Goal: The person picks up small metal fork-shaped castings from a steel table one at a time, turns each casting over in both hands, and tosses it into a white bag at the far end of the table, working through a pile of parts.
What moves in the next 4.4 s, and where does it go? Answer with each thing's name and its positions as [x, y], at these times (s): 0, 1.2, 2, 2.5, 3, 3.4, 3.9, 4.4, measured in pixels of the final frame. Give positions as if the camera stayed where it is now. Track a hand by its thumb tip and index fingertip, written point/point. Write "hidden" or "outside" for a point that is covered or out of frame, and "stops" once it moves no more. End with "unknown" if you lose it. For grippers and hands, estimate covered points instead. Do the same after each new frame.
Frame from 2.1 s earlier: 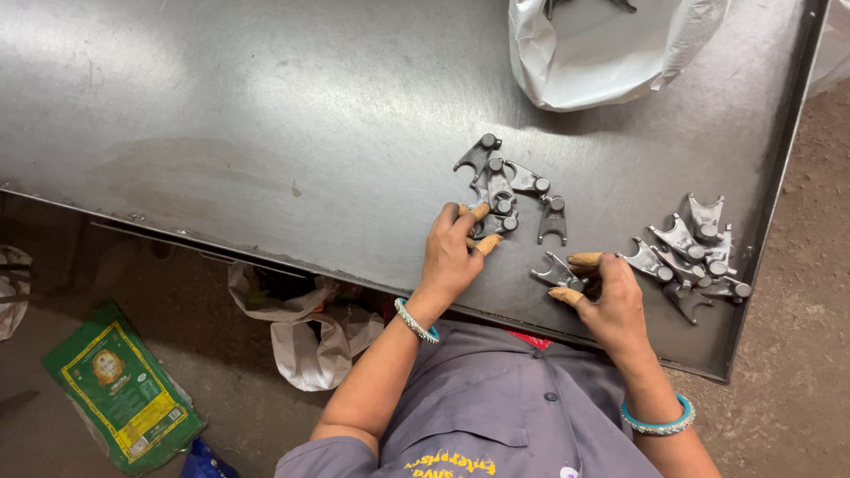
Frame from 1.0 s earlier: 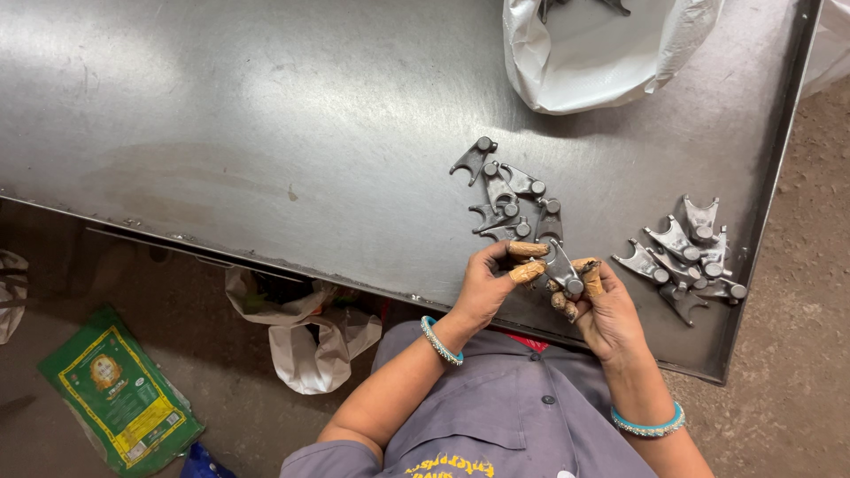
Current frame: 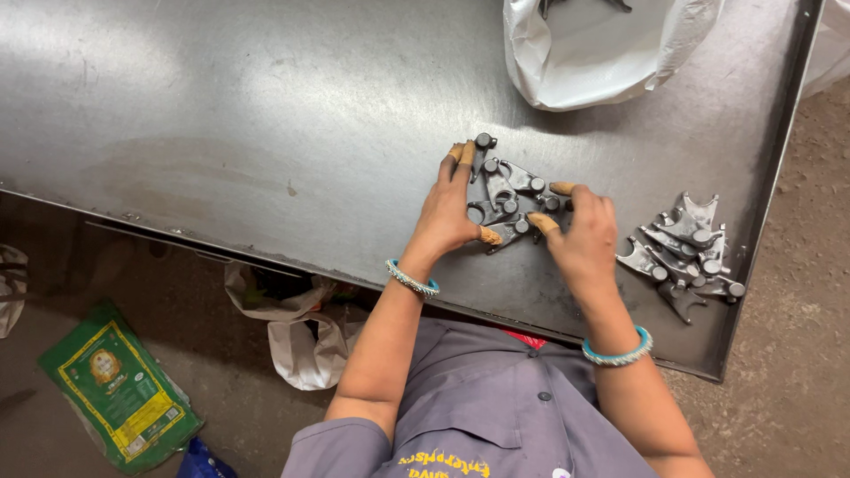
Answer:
metal fork casting: [554, 212] [564, 271] [544, 266] [539, 265] [539, 266] [555, 271] [622, 262] [703, 251]
metal fork casting: [506, 232] [523, 256] [527, 244] [527, 244] [527, 244] [527, 244] [527, 244] [526, 265]
metal fork casting: [493, 211] [493, 211] [493, 211] [493, 211] [493, 211] [493, 211] [512, 223] [514, 225]
metal fork casting: [478, 153] [501, 184] stops
left hand: [481, 231]/[467, 144] [532, 295]/[529, 240] [516, 250]/[521, 241] [512, 239]/[520, 236] [515, 243]/[518, 238] [521, 249]/[524, 246] [496, 252]/[490, 217] [495, 244]/[506, 210]
right hand: [532, 216]/[559, 190] [596, 271]/[604, 241] [565, 287]/[576, 254] [565, 291]/[577, 258] [561, 289]/[575, 258] [549, 283]/[551, 262] [667, 253]/[699, 252] [540, 279]/[539, 253]

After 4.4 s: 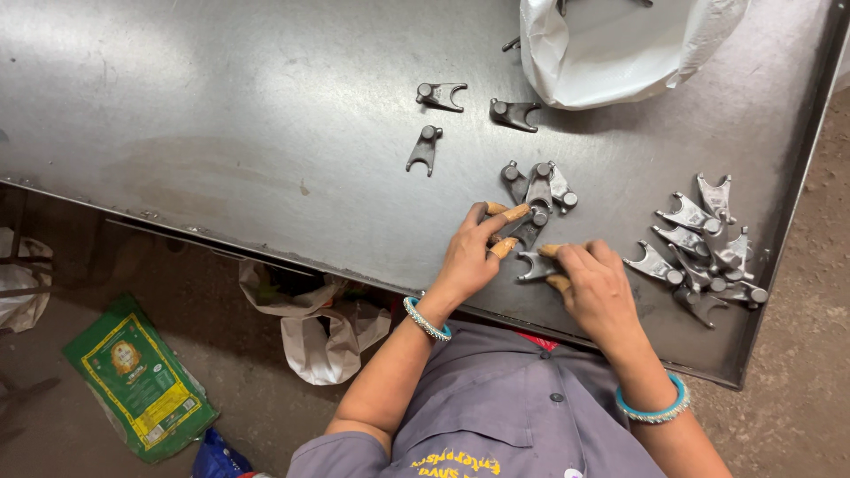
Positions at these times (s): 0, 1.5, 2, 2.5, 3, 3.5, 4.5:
metal fork casting: [539, 267] [584, 264] [545, 214] hidden hidden hidden hidden
metal fork casting: [527, 228] hidden [554, 256] [558, 255] [581, 259] [585, 270] hidden
left hand: [507, 244]/[519, 210] [556, 276]/[560, 243] [550, 211]/[541, 204] [539, 213]/[542, 183] [551, 254]/[560, 232] [549, 261]/[552, 250] [367, 157]/[272, 128]
right hand: [553, 280]/[552, 254] [621, 267]/[599, 270] [581, 284]/[585, 267] [564, 272]/[573, 246] [604, 270]/[593, 259] [616, 261]/[592, 254] [545, 147]/[540, 126]

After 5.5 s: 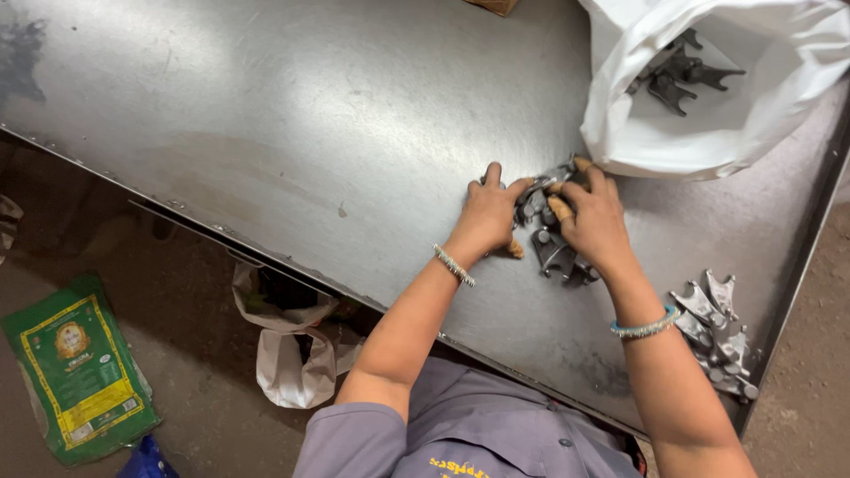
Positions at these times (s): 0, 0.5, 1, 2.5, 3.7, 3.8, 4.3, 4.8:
metal fork casting: [564, 259] [564, 259] [564, 259] [564, 259] [576, 338] stops
metal fork casting: [584, 270] [584, 270] [592, 329] [559, 356] hidden hidden hidden hidden
metal fork casting: [489, 183] [539, 279] [576, 290] stops
left hand: [502, 229]/[529, 182] [526, 302]/[512, 226] [621, 123]/[536, 53] [532, 317]/[532, 296] [525, 321]/[509, 299] [529, 318]/[515, 301] [550, 320]/[555, 316] [548, 316]/[551, 318]
right hand: [553, 202]/[554, 185] [587, 320]/[601, 290] [575, 342]/[604, 326] [570, 365]/[573, 344] [571, 353]/[598, 336] [577, 356]/[609, 337] [593, 356]/[598, 338] [604, 347]/[583, 345]

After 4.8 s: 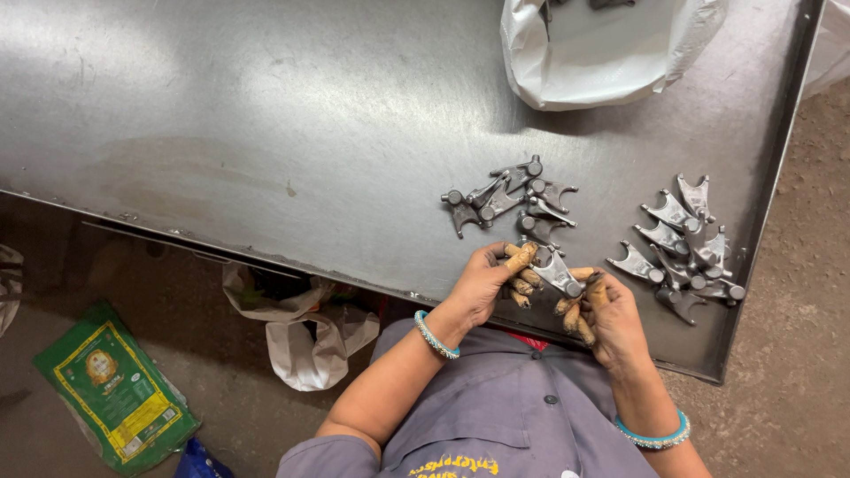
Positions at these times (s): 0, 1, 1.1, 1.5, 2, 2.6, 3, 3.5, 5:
metal fork casting: [461, 211] [469, 235] [480, 244] [524, 268] stops
metal fork casting: [542, 252] [530, 272] [531, 275] [555, 276] [551, 275] [549, 279] [532, 279] hidden hidden
metal fork casting: [539, 228] [539, 228] [539, 228] [539, 228] [539, 228] [539, 228] [539, 228] [530, 230] [560, 277]
left hand: [526, 256]/[530, 258] [484, 241]/[464, 218] [486, 247]/[472, 225] [503, 250]/[506, 237] [531, 274]/[527, 247] [526, 257]/[525, 239] [511, 250]/[502, 238] [509, 271]/[510, 244] [507, 268]/[500, 246]
right hand: [588, 277]/[569, 278] [528, 292]/[534, 262] [529, 287]/[536, 262] [577, 277]/[583, 247] [579, 271]/[575, 240] [579, 279]/[568, 288] [557, 290]/[556, 300] [540, 246]/[530, 221] [560, 302]/[593, 273]

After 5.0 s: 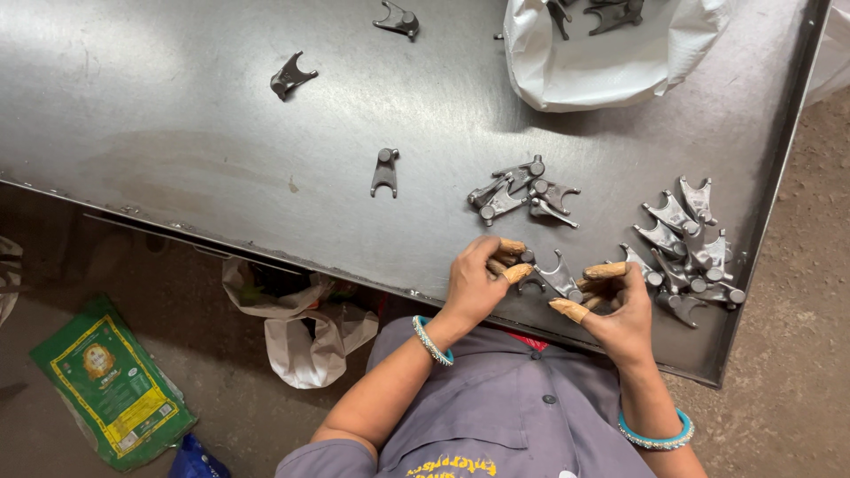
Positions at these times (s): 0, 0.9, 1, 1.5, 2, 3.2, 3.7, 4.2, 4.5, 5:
metal fork casting: [560, 278] [543, 270] [546, 267] hidden hidden hidden hidden hidden hidden hidden
metal fork casting: [550, 211] [550, 211] [550, 211] [546, 209] [577, 255] [557, 292] [586, 177] hidden hidden hidden
metal fork casting: [555, 194] [555, 194] [555, 194] [555, 194] [555, 194] [555, 194] [555, 194] [559, 209] [569, 234] [566, 252]
metal fork casting: [397, 20] [397, 20] [397, 20] [397, 20] [452, 18] [482, 74] [464, 99] [475, 75] [460, 117] [469, 163]
metal fork casting: hidden hidden hidden hidden hidden hidden [490, 76] [491, 60] [476, 76] [489, 156]
left hand: [507, 268]/[501, 246] [515, 264]/[513, 252] [503, 250]/[503, 237] [459, 71]/[420, 16] [507, 87]/[501, 7] [489, 79]/[487, 54] [482, 97]/[473, 85] [488, 61]/[476, 64] [472, 80]/[458, 80] [485, 166]/[472, 159]
right hand: [559, 303]/[593, 275] [575, 285]/[556, 273] [577, 274]/[566, 265] [554, 225]/[562, 212] [575, 270]/[592, 244] [562, 273]/[550, 259] [544, 189]/[571, 150] [534, 221]/[559, 196] [587, 236]/[582, 210] [590, 250]/[577, 225]

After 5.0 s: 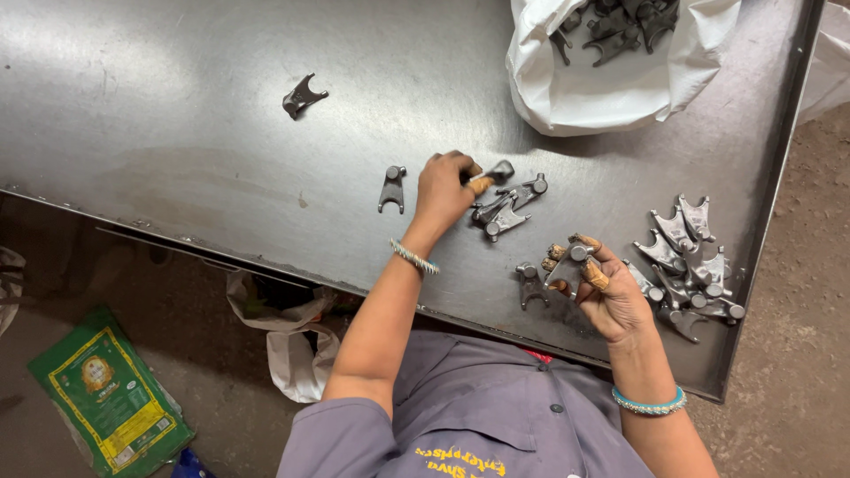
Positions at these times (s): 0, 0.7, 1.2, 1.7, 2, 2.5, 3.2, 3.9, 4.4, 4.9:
metal fork casting: [530, 284] [530, 284] [530, 284] [530, 284] [530, 284] [530, 284] [530, 284] [530, 284] [541, 275] [563, 284]
metal fork casting: [568, 267] [664, 265] [681, 275] [698, 285] [698, 285] [698, 285] [698, 285] hidden hidden hidden
metal fork casting: [392, 189] [392, 189] [392, 189] [398, 190] [440, 216] [484, 238] [492, 252] [492, 252] [492, 250] [495, 240]
metal fork casting: [303, 96] [303, 96] [321, 99] [407, 172] [447, 201] [480, 217] stops
metal fork casting: [473, 179] [456, 196] [456, 196] [456, 196] hidden hidden hidden hidden hidden hidden
metal fork casting: [494, 174] [519, 175] stops
metal fork casting: [526, 193] [526, 193] [526, 193] [529, 211] [559, 249] [570, 279] [564, 281] [662, 252] [694, 225] [694, 225]
left hand: [489, 182]/[476, 175] [380, 164]/[311, 120] [358, 136]/[308, 88] [428, 215]/[406, 157] [464, 245]/[445, 187] [490, 264]/[484, 210] [464, 251]/[461, 208] [456, 252]/[453, 220] [496, 258]/[484, 227] [534, 296]/[531, 246]
right hand: [592, 265]/[578, 240] [647, 275]/[658, 252] [616, 254]/[623, 236] [529, 227]/[531, 193] [546, 271]/[579, 244] [594, 289]/[579, 279] [590, 295]/[583, 278] [624, 248]/[648, 244] [531, 282]/[544, 262] [588, 293]/[590, 263]

